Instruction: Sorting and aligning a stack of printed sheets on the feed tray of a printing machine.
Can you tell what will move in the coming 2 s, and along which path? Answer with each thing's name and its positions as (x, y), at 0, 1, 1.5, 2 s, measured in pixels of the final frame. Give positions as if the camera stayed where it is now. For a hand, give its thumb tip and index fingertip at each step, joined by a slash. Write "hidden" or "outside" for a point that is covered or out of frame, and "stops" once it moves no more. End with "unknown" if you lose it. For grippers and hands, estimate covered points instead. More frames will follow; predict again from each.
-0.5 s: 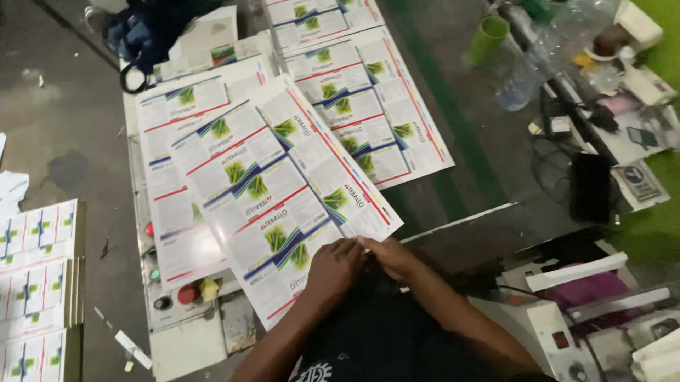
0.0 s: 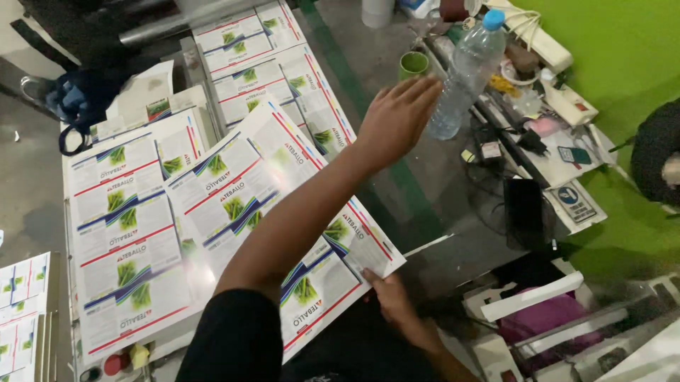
printed label sheet with green and blue graphics: (279, 219) (358, 197) (331, 167) (307, 141)
left hand: (429, 114)/(437, 84) (491, 143)/(479, 134) (295, 299)/(289, 301) (240, 302)/(209, 280)
right hand: (366, 270)/(362, 267) (426, 258)/(423, 253) (387, 221)/(388, 212) (359, 220)/(365, 205)

